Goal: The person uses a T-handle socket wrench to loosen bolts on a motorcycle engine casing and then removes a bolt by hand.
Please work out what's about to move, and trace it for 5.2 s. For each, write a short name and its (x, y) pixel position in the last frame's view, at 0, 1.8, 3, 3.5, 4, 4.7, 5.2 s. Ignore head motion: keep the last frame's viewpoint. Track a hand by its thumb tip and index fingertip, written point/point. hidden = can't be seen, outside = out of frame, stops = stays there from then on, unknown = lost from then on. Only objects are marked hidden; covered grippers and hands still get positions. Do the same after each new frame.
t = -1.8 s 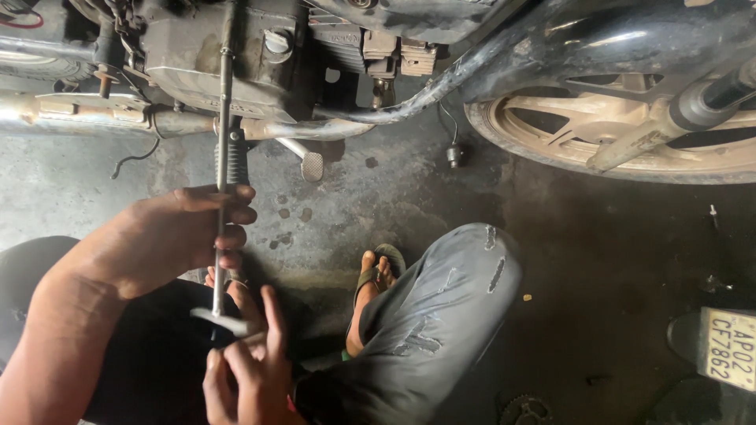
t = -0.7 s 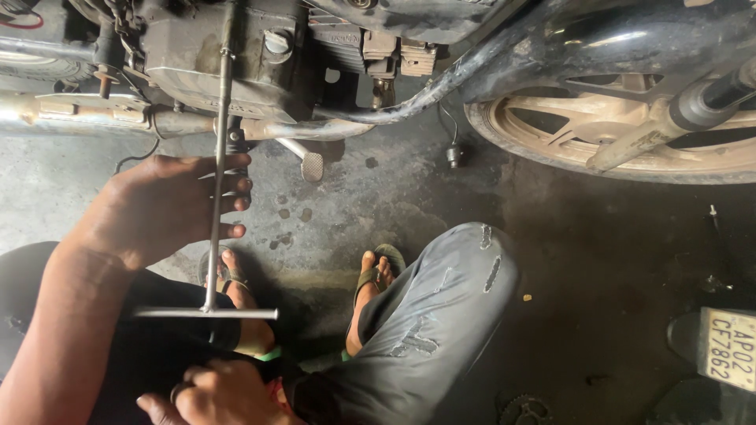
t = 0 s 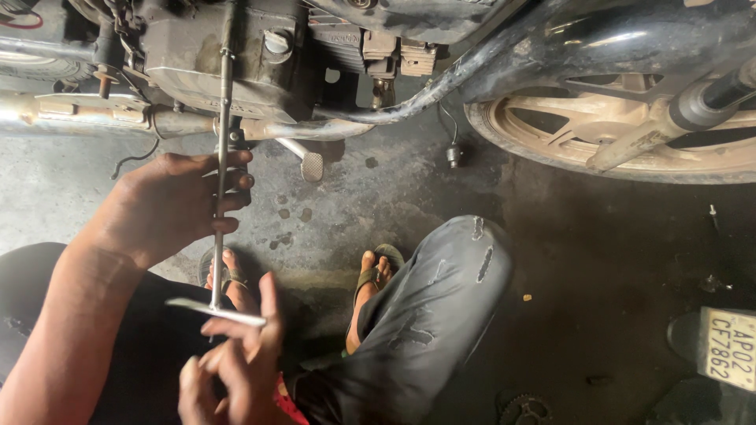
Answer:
metal T-handle socket wrench: (221, 201) (171, 205) (211, 250) (209, 239) (226, 241) (265, 259) (231, 258)
left hand: (195, 158)/(250, 160) (179, 166)/(214, 180) (207, 181)/(206, 214) (205, 166)/(198, 194) (227, 177)/(215, 200) (265, 177)/(249, 206) (229, 182)/(213, 210)
right hand: (192, 363)/(213, 379) outside (162, 80)/(146, 43) (193, 63)/(183, 45) (186, 69)/(184, 57) (169, 42)/(163, 38) (165, 27)/(176, 62)

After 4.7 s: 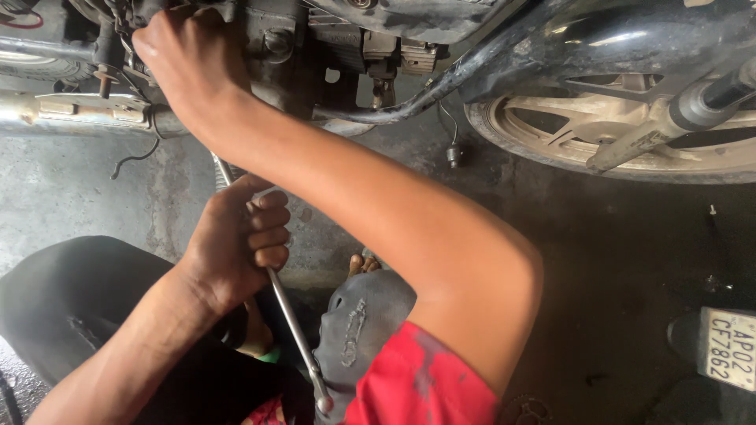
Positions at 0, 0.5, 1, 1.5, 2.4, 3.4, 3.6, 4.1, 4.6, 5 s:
metal T-handle socket wrench: (266, 260) (233, 259) (166, 265) (184, 250) (214, 234) (208, 239) (216, 241) (204, 238) stops
left hand: (266, 177)/(250, 206) (230, 182)/(215, 211) (166, 195)/(145, 221) (194, 193)/(171, 218) (229, 186)/(214, 207) (227, 197)/(214, 216) (236, 198)/(226, 217) (227, 197)/(212, 218) (225, 199)/(208, 220) (230, 200)/(216, 219)
right hand: (170, 42)/(165, 38) (166, 26)/(178, 62) (195, 49)/(187, 56) (209, 54)/(212, 61) (220, 53)/(196, 24) (216, 52)/(197, 31) (215, 54)/(210, 53) (230, 57)/(198, 24) (215, 52)/(201, 42) (210, 55)/(203, 54)

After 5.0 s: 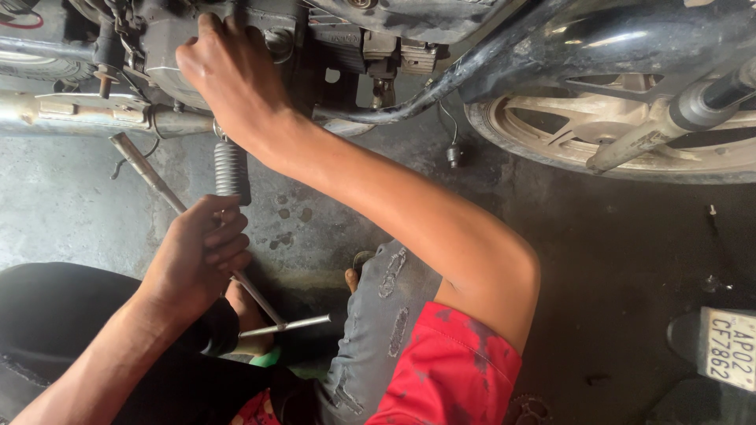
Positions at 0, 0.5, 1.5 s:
metal T-handle socket wrench: (206, 238) (215, 239) (217, 254)
left hand: (232, 199)/(218, 219) (242, 204)/(231, 220) (246, 218)/(236, 235)
right hand: (212, 55)/(205, 54) (210, 59)/(215, 71) (196, 57)/(195, 62)

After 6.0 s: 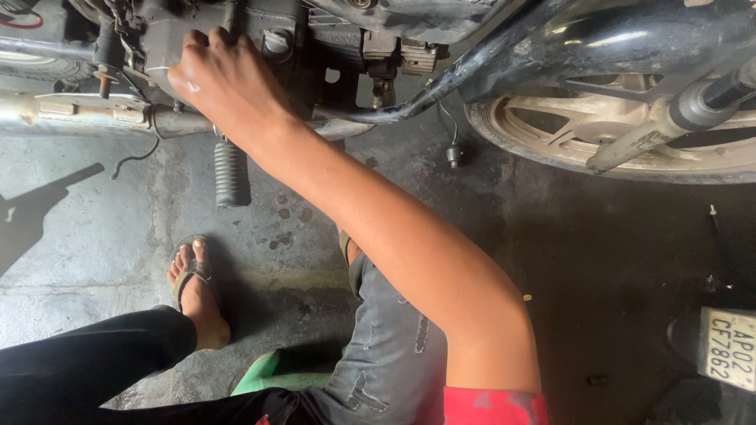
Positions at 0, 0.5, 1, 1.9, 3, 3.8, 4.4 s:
metal T-handle socket wrench: hidden hidden hidden (77, 148) (156, 193) (167, 201) (167, 201)
right hand: (209, 72)/(194, 61) (207, 78)/(203, 73) (204, 67)/(208, 73) (200, 68)/(205, 73) (194, 76)/(197, 76) (203, 73)/(209, 80) (213, 72)/(204, 72)

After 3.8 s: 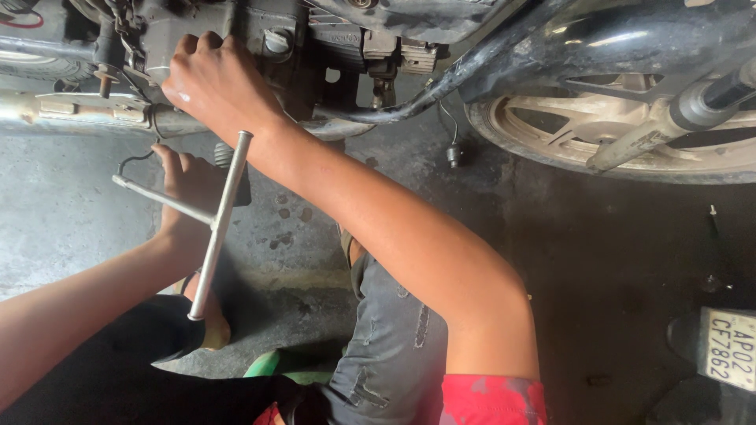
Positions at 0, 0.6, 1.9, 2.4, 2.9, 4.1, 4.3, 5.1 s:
left hand: (201, 207)/(200, 188) (193, 266)/(193, 253) (182, 272)/(177, 257) (185, 262)/(182, 249) (186, 259)/(183, 240) (196, 254)/(189, 238) stops
right hand: (207, 73)/(213, 80) (217, 72)/(209, 72) (208, 50)/(199, 49) (192, 44)/(198, 55) (217, 52)/(206, 47) (224, 59)/(208, 58) (216, 65)/(198, 65) (227, 50)/(207, 32)

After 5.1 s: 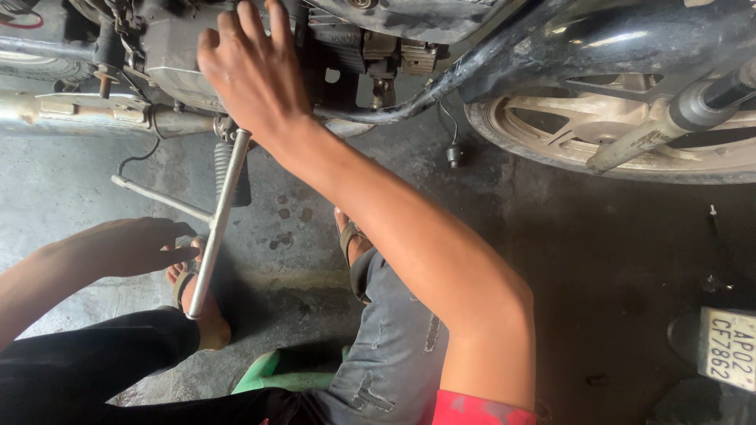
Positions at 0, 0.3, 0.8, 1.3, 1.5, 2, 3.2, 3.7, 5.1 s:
left hand: (194, 253)/(186, 239) (200, 251)/(193, 239) (206, 252)/(199, 244) (202, 251)/(193, 244) (202, 251)/(181, 253) (89, 205)/(77, 159) (175, 195)/(186, 189) (168, 208)/(186, 192) (162, 212)/(186, 193)
right hand: (226, 52)/(206, 34) (233, 66)/(215, 52) (228, 63)/(215, 59) (226, 71)/(208, 60) (220, 65)/(215, 58) (215, 67)/(223, 70) (216, 56)/(194, 28) (190, 51)/(188, 48) (201, 44)/(186, 21)

